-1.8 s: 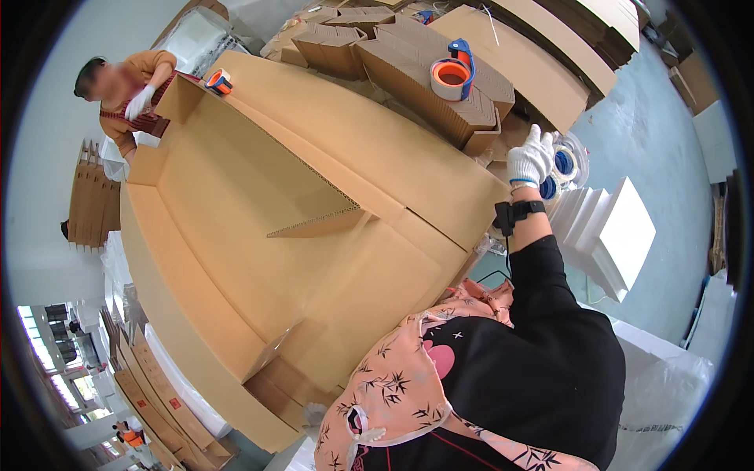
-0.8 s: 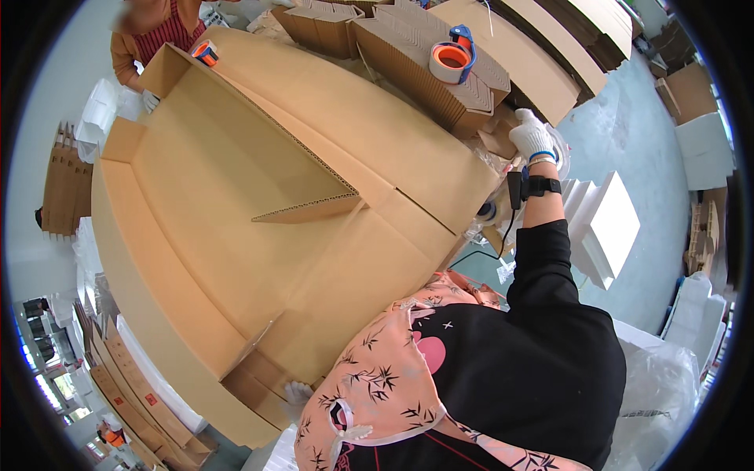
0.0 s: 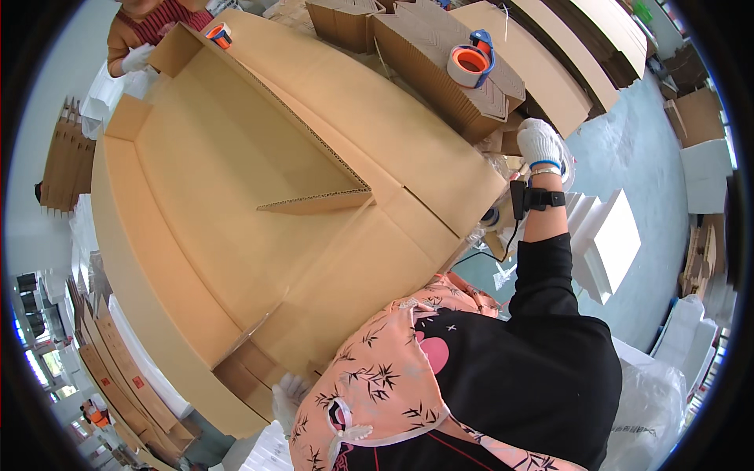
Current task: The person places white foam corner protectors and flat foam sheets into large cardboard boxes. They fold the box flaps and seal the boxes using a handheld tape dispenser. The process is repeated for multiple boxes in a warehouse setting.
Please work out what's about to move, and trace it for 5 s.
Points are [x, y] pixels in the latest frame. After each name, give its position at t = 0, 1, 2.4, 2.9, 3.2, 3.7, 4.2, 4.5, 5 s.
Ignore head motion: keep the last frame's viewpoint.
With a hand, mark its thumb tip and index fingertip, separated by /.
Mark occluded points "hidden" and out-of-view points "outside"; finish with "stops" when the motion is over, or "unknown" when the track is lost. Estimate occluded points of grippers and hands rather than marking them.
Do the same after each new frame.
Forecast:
large cardboard box: [247, 206] [241, 195] [183, 269] [185, 274] [210, 247] [223, 194] [225, 190] [221, 187] [185, 234]
small folded cardboard corner piece: [507, 139] [473, 132] [231, 353] [242, 352] [242, 334] [221, 332] [221, 339] [222, 340] [227, 325]
small folded cardboard corner piece: hidden hidden hidden [249, 239] [325, 198] [350, 194] [350, 194] [350, 194] hidden
short cardboard strip: [530, 65] [530, 65] [530, 65] [530, 65] [530, 65] [530, 65] [529, 59] [547, 16] [196, 266]
left hand: [269, 387]/[287, 378] [286, 223]/[271, 208] [218, 315]/[224, 304] [217, 319]/[229, 308] [232, 319]/[232, 316] [202, 356]/[205, 348] [201, 364]/[209, 355] [199, 362]/[203, 350] [212, 348]/[222, 334]
right hand: [522, 130]/[518, 125] [490, 148]/[501, 140] [206, 322]/[223, 314] [234, 204]/[225, 210] [352, 187]/[352, 183] [475, 66]/[486, 55] [556, 113]/[557, 109] [575, 78]/[579, 72] [303, 169]/[262, 165]

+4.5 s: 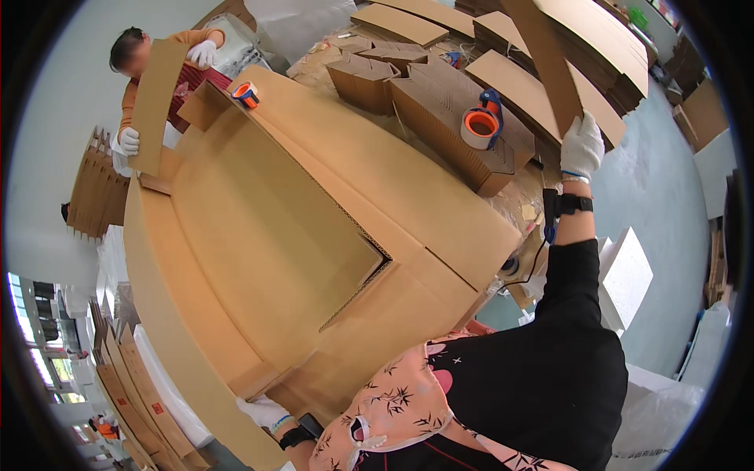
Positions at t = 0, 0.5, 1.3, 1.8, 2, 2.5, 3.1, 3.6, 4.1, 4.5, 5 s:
large cardboard box: [259, 247] [226, 288] [236, 312] [263, 255] [295, 274] stops
short cardboard strip: [548, 61] [226, 332] [302, 362] [279, 378] stops
white foam corner protector: hidden hidden hidden hidden hidden hidden [671, 420] hidden hidden hidden outside
left hand: [230, 397]/[234, 387] [244, 386]/[253, 375] [278, 380]/[260, 373] [267, 340]/[250, 331] [262, 317]/[246, 304] [270, 327]/[246, 310] [303, 363]/[280, 347] [364, 346]/[344, 321] [526, 411]/[539, 398] [633, 439]/[651, 434] [621, 447]/[637, 428]
right hand: [578, 123]/[582, 115] [335, 243]/[300, 239] [374, 248]/[365, 249] [442, 324]/[444, 309] [504, 369]/[512, 360] [642, 461]/[639, 465] unknown

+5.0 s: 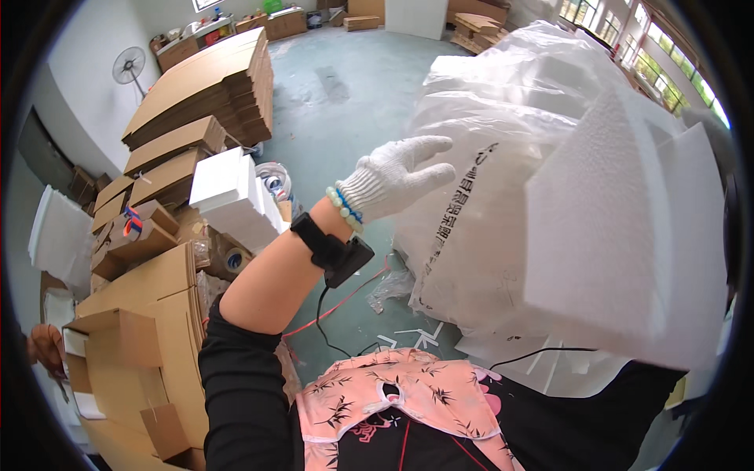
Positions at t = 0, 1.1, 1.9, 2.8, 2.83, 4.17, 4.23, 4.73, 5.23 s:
large cardboard box: [124, 383] [124, 383] [124, 383] [139, 408] [140, 410] [140, 405] [139, 407] [125, 402] [122, 404]
white foam corner protector: [595, 230] [86, 433] [126, 412] [104, 411] [103, 417] [151, 470] stops
white foam corner protector: [672, 241] hidden [118, 403] [93, 399] [92, 405] [113, 345] [106, 347] [107, 340] [107, 340]

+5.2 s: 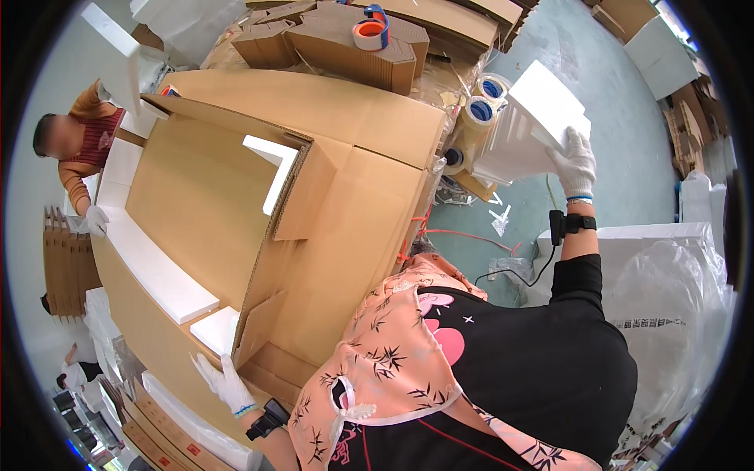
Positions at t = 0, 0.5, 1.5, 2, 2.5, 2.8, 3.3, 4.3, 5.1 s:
thin L-shaped foam scrap: [198, 367] [202, 370] [204, 368] [220, 381] [426, 209] hidden hidden hidden hidden
small square foam sheet: [549, 106] [563, 84] [244, 271] stops
stack of small square foam sheets: [518, 139] [518, 139] [518, 139] [518, 139] [518, 139] [497, 166] [510, 138] [500, 154] hidden
long creased cardboard strip: outside outside outside outside outside outside outside outside [284, 318]
left hand: [222, 358]/[198, 357] [225, 354]/[201, 354] [226, 349]/[201, 348] [245, 372]/[228, 366] [442, 234]/[440, 234] [428, 227]/[427, 230] [443, 189]/[441, 191] [423, 356]/[422, 362] [184, 403]/[178, 361]
right hand: [552, 149]/[569, 128] [576, 124]/[590, 112] [281, 239]/[260, 227] [540, 67]/[531, 47] [527, 181]/[519, 184] [488, 179]/[468, 182] [516, 132]/[515, 135] [506, 10]/[504, 7] [566, 77]/[536, 59]

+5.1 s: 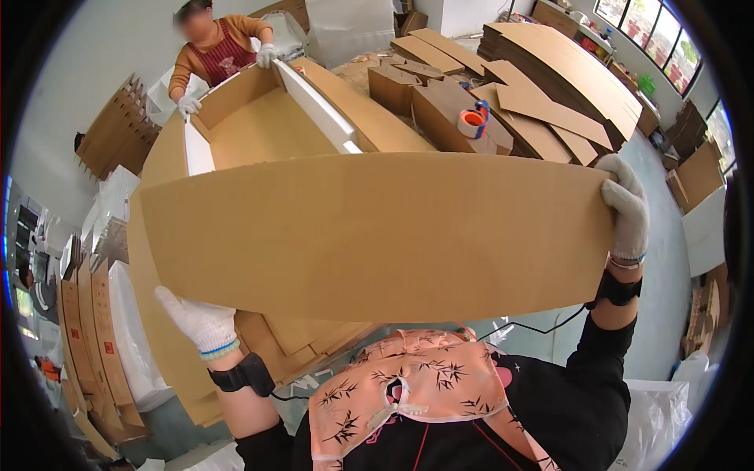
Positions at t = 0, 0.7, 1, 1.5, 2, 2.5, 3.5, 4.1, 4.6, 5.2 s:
large cardboard box: [259, 147] [259, 147] [259, 147] [255, 196] [257, 193] [227, 289] [227, 289] [264, 209] [249, 186] [284, 179]
long creased cardboard strip: [377, 235] [243, 200] [284, 213] [294, 227] [285, 232] stops
large white foam sheet: hidden hidden hidden outside outside hidden [156, 358] [229, 139] [253, 169] [276, 163]
left hand: [163, 291]/[187, 258] [162, 270]/[146, 255] [214, 225]/[202, 208] [245, 274]/[217, 257] outside outside [327, 403]/[318, 387] [279, 255]/[266, 261] [278, 280]/[268, 271] [294, 461]/[295, 462]
right hand: [606, 184]/[592, 170] [363, 132]/[352, 115] [380, 140]/[365, 110] [358, 186]/[366, 188] [353, 163]/[343, 155] [346, 373]/[322, 364] [293, 310]/[280, 308] [336, 174]/[309, 156] [323, 206]/[296, 226] [386, 192]/[385, 194]

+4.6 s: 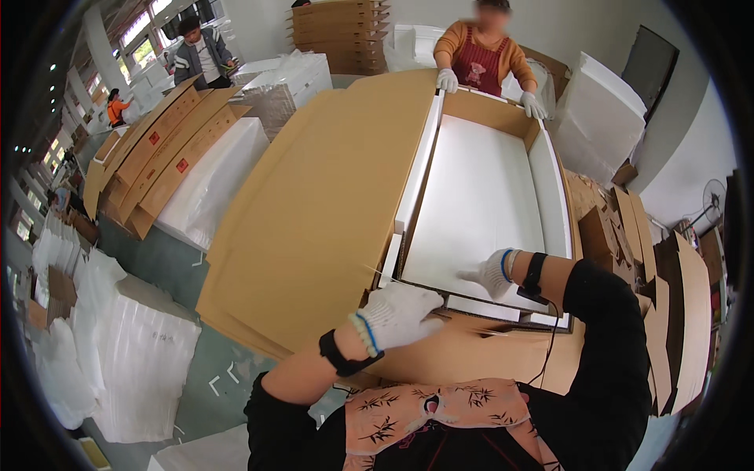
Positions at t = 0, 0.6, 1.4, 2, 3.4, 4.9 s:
large cardboard box: [459, 212] [462, 213] [424, 180] stops
large white foam sheet: [477, 206] [483, 209] [438, 181] hidden hidden hidden
flat cardboard box blank: hidden hidden [389, 301] [389, 301] [339, 250] [339, 251]
left hand: [435, 323]/[430, 304] [254, 408]/[251, 405] [277, 324]/[270, 327] [289, 366]/[288, 353] [257, 341]/[258, 331] [241, 324]/[245, 320]
right hand: [496, 288]/[460, 277] [527, 311]/[524, 310] [483, 394]/[486, 376] [398, 393]/[400, 373] [365, 324]/[374, 320] [385, 323]/[394, 319]

